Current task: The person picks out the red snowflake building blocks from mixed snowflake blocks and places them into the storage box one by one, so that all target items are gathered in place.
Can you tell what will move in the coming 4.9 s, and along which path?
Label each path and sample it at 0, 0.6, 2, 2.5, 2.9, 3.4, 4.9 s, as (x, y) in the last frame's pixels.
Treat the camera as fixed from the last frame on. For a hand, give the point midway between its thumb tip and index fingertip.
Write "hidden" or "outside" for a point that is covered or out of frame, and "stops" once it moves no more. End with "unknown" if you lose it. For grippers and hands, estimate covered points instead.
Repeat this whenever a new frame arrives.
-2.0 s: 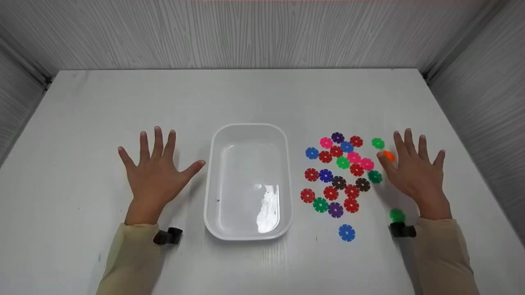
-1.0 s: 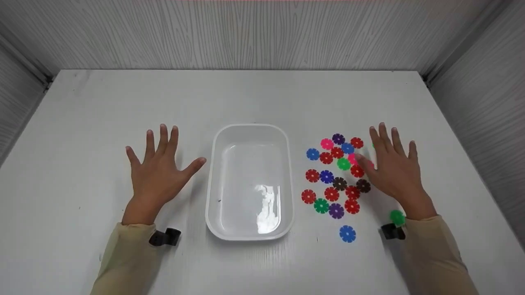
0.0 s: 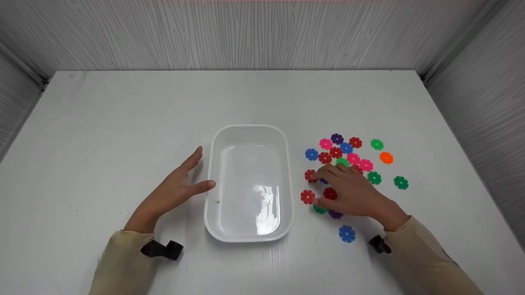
red snowflake block: (308, 197) (308, 197) (312, 175) (293, 177) (280, 184) (258, 193) (258, 193)
left hand: (205, 160) (212, 172) (211, 176) stops
right hand: (310, 187) (306, 195) (312, 176) (292, 179) (280, 182) (294, 171) (310, 175)

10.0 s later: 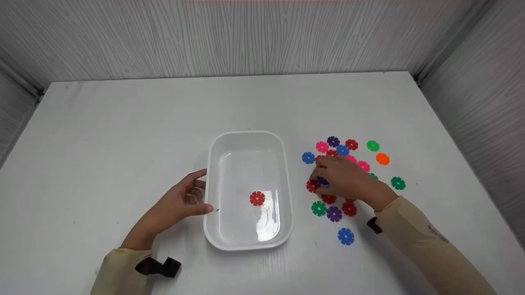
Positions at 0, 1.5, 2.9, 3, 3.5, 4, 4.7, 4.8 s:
red snowflake block: (313, 186) (312, 186) (311, 172) (311, 167) (300, 153) (280, 155) (261, 171) (261, 171)
right hand: (311, 184) (311, 186) (309, 172) (310, 164) (299, 150) (281, 151) (295, 152) (300, 154)

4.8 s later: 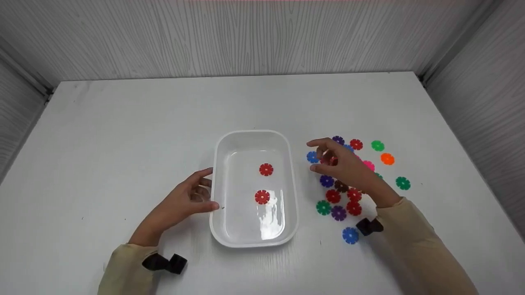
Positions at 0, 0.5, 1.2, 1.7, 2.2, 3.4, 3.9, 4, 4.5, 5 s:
red snowflake block: (333, 197) (333, 197) (333, 197) (333, 197) (329, 197) (299, 186) (285, 201) (283, 204) (271, 217) (271, 217)
right hand: (305, 153) (324, 178) (333, 191) (332, 193) (329, 195) (300, 187) (285, 199) (284, 202) (286, 201) (319, 197)

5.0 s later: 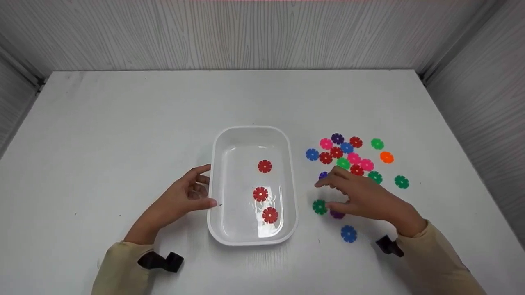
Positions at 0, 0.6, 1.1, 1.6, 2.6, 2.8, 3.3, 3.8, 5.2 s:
red snowflake block: (353, 208) (353, 208) (353, 207) (350, 208) (310, 200) (295, 202) (251, 211) (238, 220) (238, 220)
right hand: (318, 195) (347, 205) (351, 206) (350, 207) (310, 199) (294, 202) (250, 207) (238, 208) (344, 186)

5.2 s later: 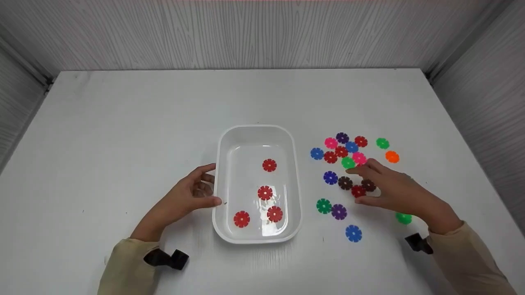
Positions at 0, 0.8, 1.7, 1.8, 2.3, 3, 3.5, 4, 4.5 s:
red snowflake block: (358, 192) (358, 192) (358, 193) (357, 190) (333, 181) (291, 178) (270, 175) (265, 170) (265, 170)
right hand: (348, 185) (356, 191) (357, 194) (354, 192) (331, 182) (288, 178) (284, 170) (304, 161) (345, 149)

